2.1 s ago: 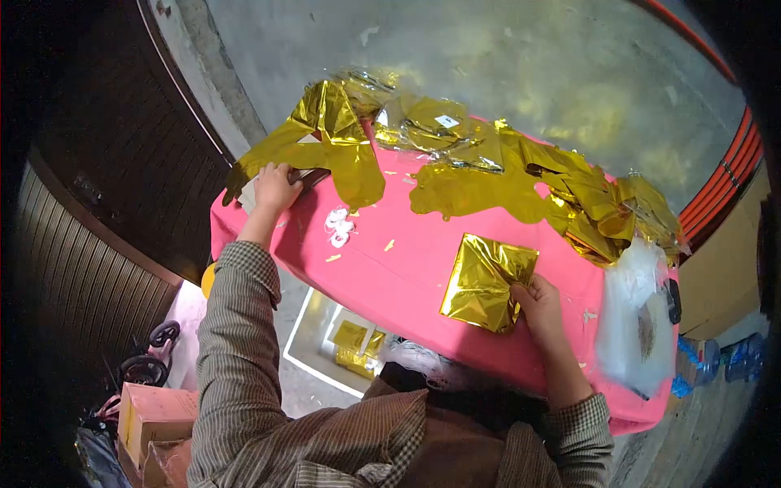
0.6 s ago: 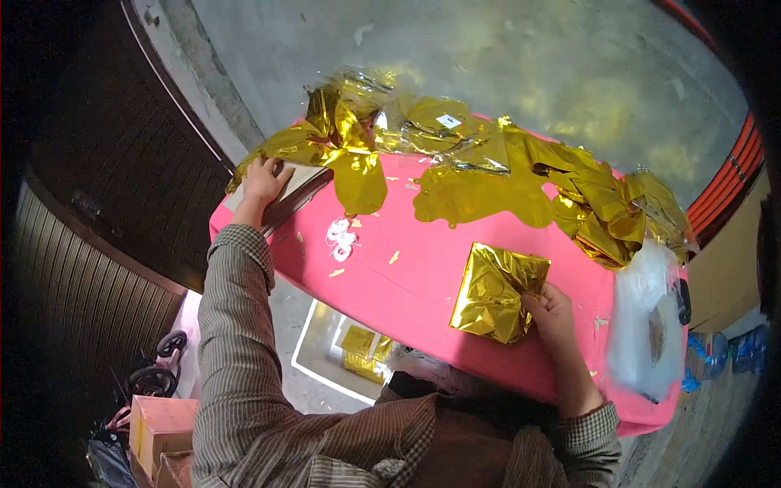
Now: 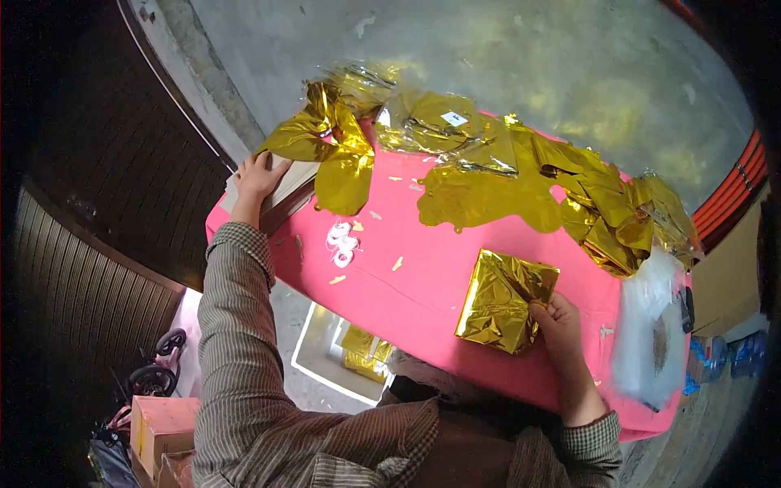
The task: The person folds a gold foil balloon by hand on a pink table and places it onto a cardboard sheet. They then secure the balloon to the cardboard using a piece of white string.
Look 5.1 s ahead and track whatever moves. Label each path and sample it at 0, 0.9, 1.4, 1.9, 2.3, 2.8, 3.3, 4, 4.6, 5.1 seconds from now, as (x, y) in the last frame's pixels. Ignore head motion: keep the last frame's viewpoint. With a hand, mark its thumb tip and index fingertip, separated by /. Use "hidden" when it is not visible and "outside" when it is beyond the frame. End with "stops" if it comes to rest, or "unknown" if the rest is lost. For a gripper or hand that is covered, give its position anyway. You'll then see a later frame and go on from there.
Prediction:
folded gold foil balloon: (506, 301) (506, 301) (505, 300) (506, 301) (504, 302) (504, 300) (535, 281) (525, 287) (498, 308) (495, 309)
gray cardboard sheet: (283, 181) (283, 181) (275, 178) (277, 177) (273, 181) (262, 198) (334, 253) (457, 309) stops
left hand: (290, 164)/(265, 154) (270, 166)/(243, 160) (269, 166)/(243, 161) (257, 169)/(242, 156) (232, 173)/(218, 163) (210, 221)/(208, 221) (254, 269)/(252, 262) (434, 280)/(416, 263) (441, 293)/(426, 270) (440, 287)/(431, 276)
right hand: (531, 307)/(527, 295) (531, 306)/(528, 296) (531, 306)/(526, 291) (531, 305)/(526, 292) (531, 305)/(525, 293) (530, 305)/(526, 293) (556, 296)/(551, 282) (550, 298)/(546, 284) (524, 310)/(520, 299) (523, 311)/(519, 301)

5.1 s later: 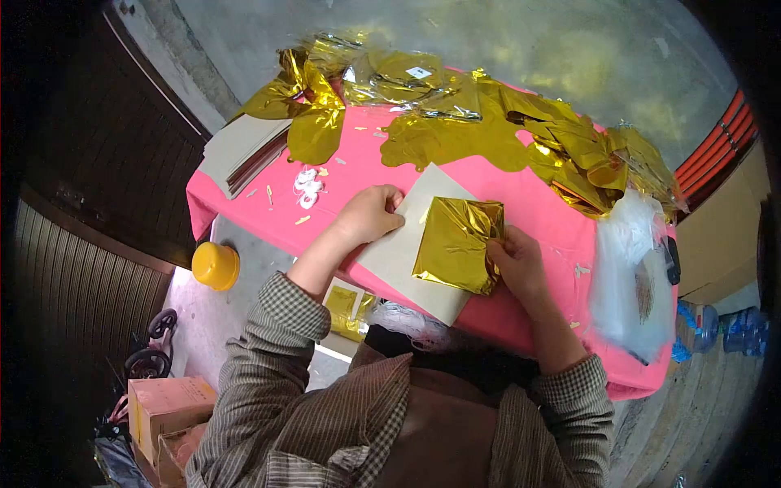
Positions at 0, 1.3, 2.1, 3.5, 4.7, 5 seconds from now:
folded gold foil balloon: (459, 244) (462, 242) (490, 215) (503, 208) stops
coil of white string: (307, 200) (307, 200) (314, 196) (452, 252) stops
left hand: (400, 221)/(392, 212) (306, 206)/(302, 199) (318, 197)/(320, 200) (402, 205)/(398, 197) (451, 253)/(445, 262) (441, 244)/(429, 239)
right hand: (488, 245)/(484, 236) (491, 240)/(487, 238) (517, 227)/(512, 221) (530, 222)/(524, 208) stops

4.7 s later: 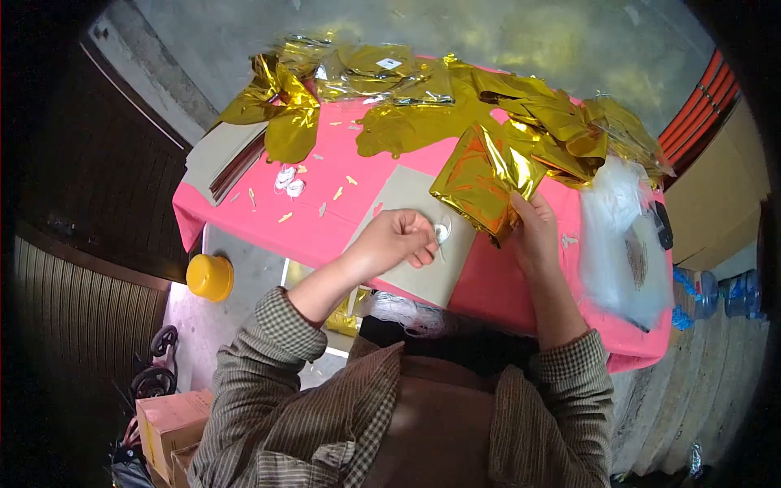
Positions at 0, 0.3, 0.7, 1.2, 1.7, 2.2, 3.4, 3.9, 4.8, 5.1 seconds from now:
folded gold foil balloon: (487, 181) (485, 183) (485, 182) (485, 183) (485, 182) (494, 177) (455, 236) stops
gray cardboard sheet: (415, 239) (415, 239) (415, 239) (415, 239) (415, 239) (443, 237) stops
left hand: (431, 234)/(427, 243) (421, 225)/(409, 222) (431, 222)/(424, 216) (426, 233)/(425, 225) (416, 227)/(422, 216) (436, 255)/(438, 223) (444, 268)/(454, 227) (443, 268)/(453, 226) (426, 272)/(445, 205) (432, 265)/(448, 204)
right hand: (516, 194)/(507, 182) (514, 195)/(505, 184) (516, 194)/(506, 182) (515, 194)/(507, 182) (514, 195)/(507, 183) (523, 193)/(516, 182) (484, 226)/(491, 213) (457, 254)/(475, 208) (464, 271)/(484, 210) (467, 280)/(485, 211)

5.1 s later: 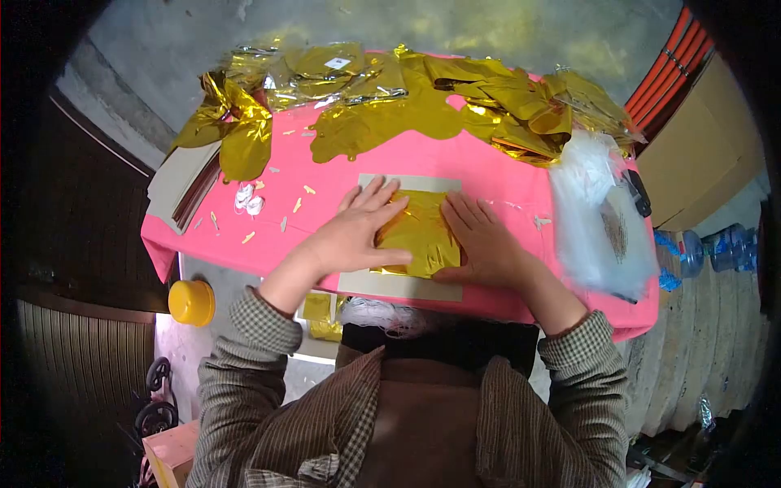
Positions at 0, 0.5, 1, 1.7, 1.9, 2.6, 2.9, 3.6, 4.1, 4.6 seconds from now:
left hand: (400, 267)/(409, 201) (435, 282)/(443, 219) (436, 274)/(444, 220) stops
right hand: (439, 276)/(449, 203) (447, 236)/(449, 196) (441, 188)/(443, 191) (440, 192)/(439, 192) (439, 195)/(438, 194) (444, 191)/(443, 191) (442, 196)/(441, 191) (442, 198)/(443, 192) (441, 194)/(440, 192) (452, 187)/(454, 186)

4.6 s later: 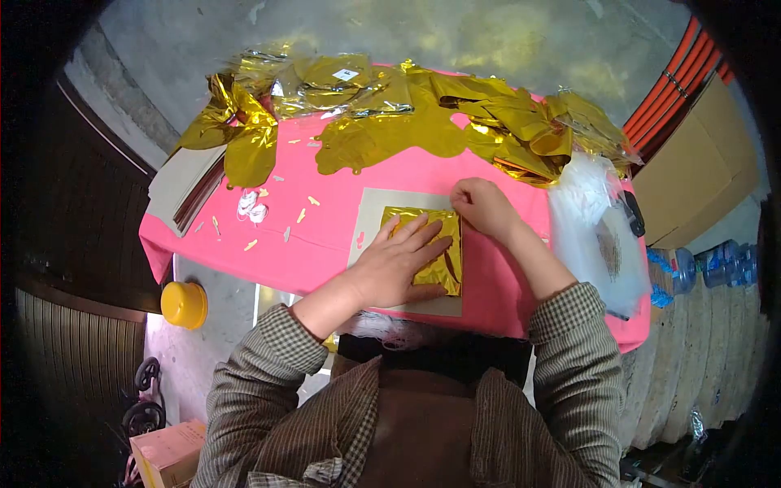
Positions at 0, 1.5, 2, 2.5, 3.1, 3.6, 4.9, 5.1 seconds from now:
folded gold foil balloon: (422, 251) (458, 257) (466, 260) (470, 263) (474, 268) (473, 268) (489, 260) (479, 279)
clear plastic bag: (602, 248) (609, 259) (598, 249) (606, 252) (609, 250) (604, 248) (380, 196) (362, 204)
left hand: (436, 290)/(446, 239) (455, 298)/(463, 245) (461, 299)/(473, 248) unknown
right hand: (455, 205)/(456, 204) (568, 231)/(571, 219) (585, 206)/(593, 203) (586, 281)/(596, 268) (581, 280)/(597, 288) (582, 294)/(591, 290) (399, 238)/(402, 207) (477, 259)/(480, 223)

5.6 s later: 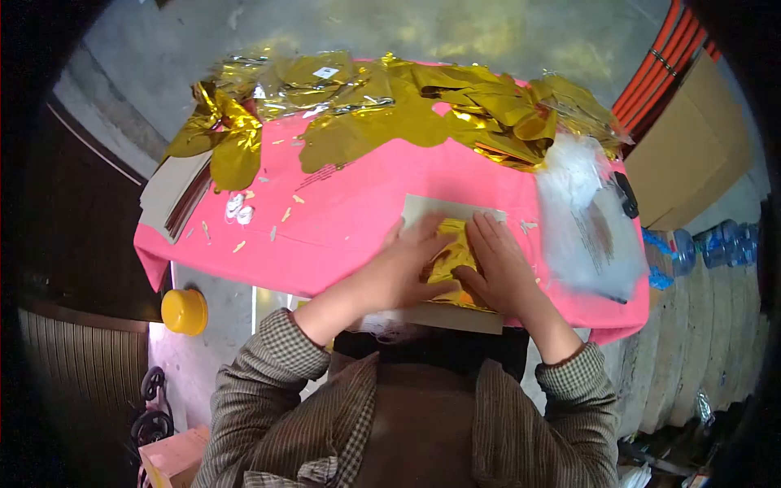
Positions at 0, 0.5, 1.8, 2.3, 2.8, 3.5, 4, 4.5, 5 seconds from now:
clear plastic bag: (336, 201) (338, 219) (330, 233) (332, 224) (333, 218) (324, 232) (337, 222) (339, 240) (352, 248)
left hand: (448, 281)/(446, 227) (383, 256)/(378, 221) (378, 268)/(373, 238) (384, 250)/(372, 232) (381, 243)/(367, 239) (381, 244)/(371, 241) (389, 238)/(381, 238) (394, 262)/(383, 257) (410, 261)/(402, 261)

